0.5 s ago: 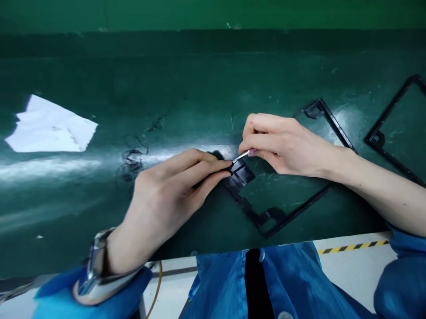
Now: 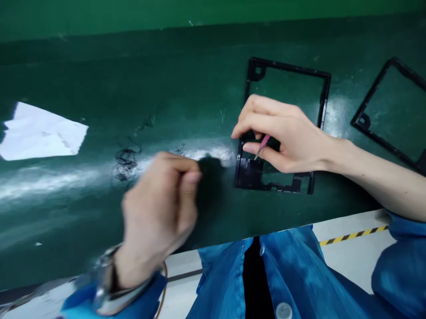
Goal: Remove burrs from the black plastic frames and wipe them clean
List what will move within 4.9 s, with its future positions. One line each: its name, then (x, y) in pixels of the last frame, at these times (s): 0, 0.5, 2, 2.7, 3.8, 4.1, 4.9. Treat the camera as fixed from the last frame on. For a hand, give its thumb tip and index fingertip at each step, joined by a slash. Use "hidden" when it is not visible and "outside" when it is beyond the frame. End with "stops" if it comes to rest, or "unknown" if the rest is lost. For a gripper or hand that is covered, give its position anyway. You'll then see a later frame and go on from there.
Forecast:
pink-handled deburring blade: (265, 141) (259, 157) (249, 167) (248, 171) (246, 169) (246, 168) (246, 172)
left hand: (190, 168)/(197, 175) (232, 182)/(227, 126) (242, 193)/(243, 134) (242, 194)/(243, 134) (241, 187)/(244, 134) stops
right hand: (247, 141)/(240, 142) (259, 151)/(260, 159) (262, 153)/(252, 162) (260, 156)/(250, 162) (259, 158)/(252, 167) (259, 155)/(253, 166) (257, 160)/(253, 170)

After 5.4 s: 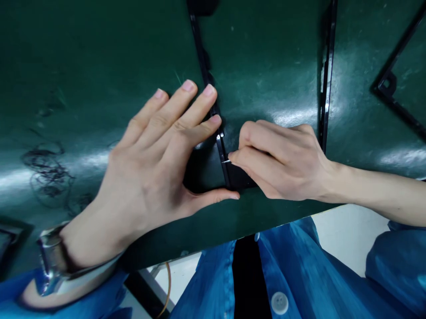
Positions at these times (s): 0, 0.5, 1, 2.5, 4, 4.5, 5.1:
pink-handled deburring blade: (233, 159) (234, 165) (236, 167) (252, 139) hidden (325, 129) (250, 132)
white wiping cloth: hidden hidden hidden outside (261, 159) (266, 118) (235, 108)
left hand: (229, 183)/(224, 113) (237, 193)/(223, 113) (236, 197)/(223, 125) unknown
right hand: (244, 147)/(249, 160) (244, 147)/(243, 162) (247, 152)/(244, 159) (257, 139)/(249, 147) unknown

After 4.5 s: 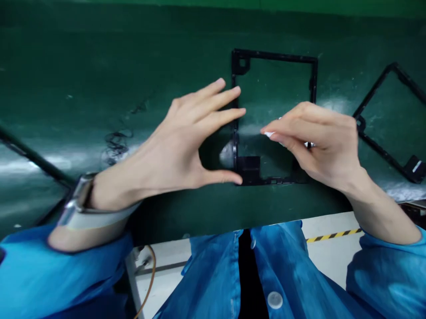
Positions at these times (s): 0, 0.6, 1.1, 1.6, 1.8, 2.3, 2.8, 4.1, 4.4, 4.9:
black rectangular plastic frame: (274, 119) (274, 119) (274, 119) (274, 119) (274, 119) (268, 131) (264, 127) (260, 124) stops
pink-handled deburring blade: (308, 144) (259, 142) hidden hidden hidden hidden hidden hidden hidden hidden
white wiping cloth: (271, 133) (251, 125) (249, 137) (243, 124) (248, 139) (245, 154) (244, 152) (242, 141) stops
left hand: (243, 177)/(246, 110) (239, 192)/(242, 114) (239, 193)/(243, 115) (240, 190)/(245, 114) (242, 192)/(247, 114) (240, 179)/(241, 105) (235, 170)/(227, 95) (228, 166)/(227, 96) (229, 169)/(227, 95) (227, 165)/(227, 97)
right hand: (271, 136)/(259, 136) (255, 134)/(247, 153) (248, 145)/(248, 161) (250, 136)/(245, 152) (251, 142)/(250, 159) (243, 171)/(247, 184) (242, 171)/(246, 183) (242, 153)/(243, 166) (243, 150)/(243, 163) (239, 153)/(241, 163)

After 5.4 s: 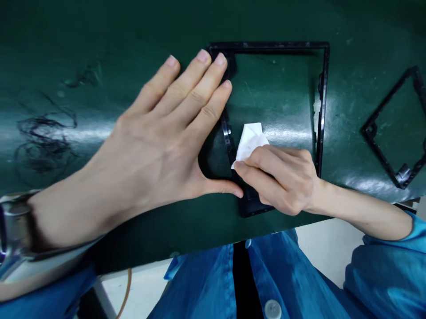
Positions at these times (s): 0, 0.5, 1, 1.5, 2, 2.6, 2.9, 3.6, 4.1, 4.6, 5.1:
white wiping cloth: (250, 142) (249, 124) (249, 128) (248, 122) (249, 126) (249, 126) (248, 129) (248, 125) (248, 131) (248, 130) (249, 138)
left hand: (231, 169)/(236, 81) (235, 172)/(240, 80) (238, 181)/(235, 80) (228, 160)/(233, 77) (237, 167)/(241, 78) (235, 166)/(240, 78) (236, 168)/(239, 81) (237, 170)/(239, 81) (235, 166)/(239, 79) (240, 172)/(240, 79) (233, 163)/(240, 79)
right hand: (247, 162)/(245, 171) (251, 147)/(245, 160) (250, 144)/(246, 153) (249, 135)/(244, 151) (253, 148)/(247, 161) (253, 142)/(245, 158) (255, 145)/(246, 159) (257, 137)/(247, 155) (255, 141)/(245, 157) (254, 139)/(244, 156) (252, 149)/(250, 163)

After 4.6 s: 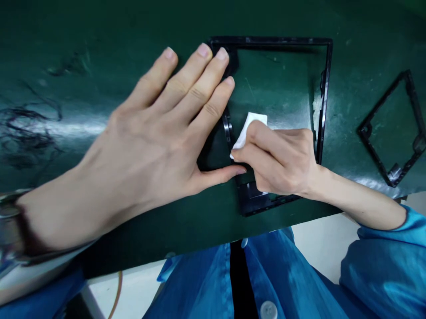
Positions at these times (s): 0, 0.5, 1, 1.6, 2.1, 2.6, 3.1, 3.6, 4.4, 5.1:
black rectangular plastic frame: (274, 122) (274, 122) (275, 121) (274, 118) (274, 132) (277, 140) stops
pink-handled deburring blade: hidden hidden hidden hidden hidden (274, 171) (258, 156) (254, 141) (256, 135) (272, 145)
white wiping cloth: (249, 129) (249, 138) (252, 125) (253, 132) (251, 152) (245, 163) (252, 145) (248, 156) (229, 142) (237, 155)
left hand: (240, 172)/(242, 78) (233, 163)/(242, 78) (225, 160)/(239, 80) (228, 166)/(239, 79) (243, 190)/(247, 103) unknown
right hand: (254, 139)/(244, 155) (253, 149)/(249, 162) (254, 133)/(243, 154) (256, 154)/(247, 164) (265, 171)/(251, 181) (253, 178)/(258, 197) (271, 152)/(251, 159) (253, 145)/(245, 142) (261, 140)/(230, 111) (252, 149)/(255, 159)

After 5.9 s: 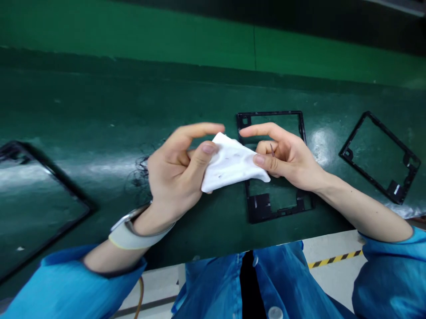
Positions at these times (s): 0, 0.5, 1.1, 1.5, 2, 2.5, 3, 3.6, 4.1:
black rectangular plastic frame: (275, 165) (275, 165) (275, 165) (275, 165) (275, 165) (275, 165) (270, 151) stops
pink-handled deburring blade: (272, 153) (285, 151) (262, 168) (258, 173) (267, 161) (290, 141) (280, 164) (280, 173) (275, 175)
white wiping cloth: (232, 164) (248, 165) (232, 175) (240, 184) (246, 168) (273, 145) (261, 168) (252, 187) (246, 189)
left hand: (213, 138)/(219, 131) (247, 176)/(238, 153) (222, 157)/(224, 179) (245, 175)/(234, 179) (243, 188)/(262, 188) (236, 171)/(234, 151) (244, 224)/(244, 150) (240, 225)/(243, 146) (242, 220)/(244, 139)
right hand: (250, 161)/(241, 134) (251, 173)/(240, 150) (258, 166)/(242, 166) (246, 180)/(250, 185) (249, 176)/(241, 160) (263, 145)/(274, 142) (260, 166)/(247, 181) (250, 175)/(259, 184) (256, 172)/(253, 194)

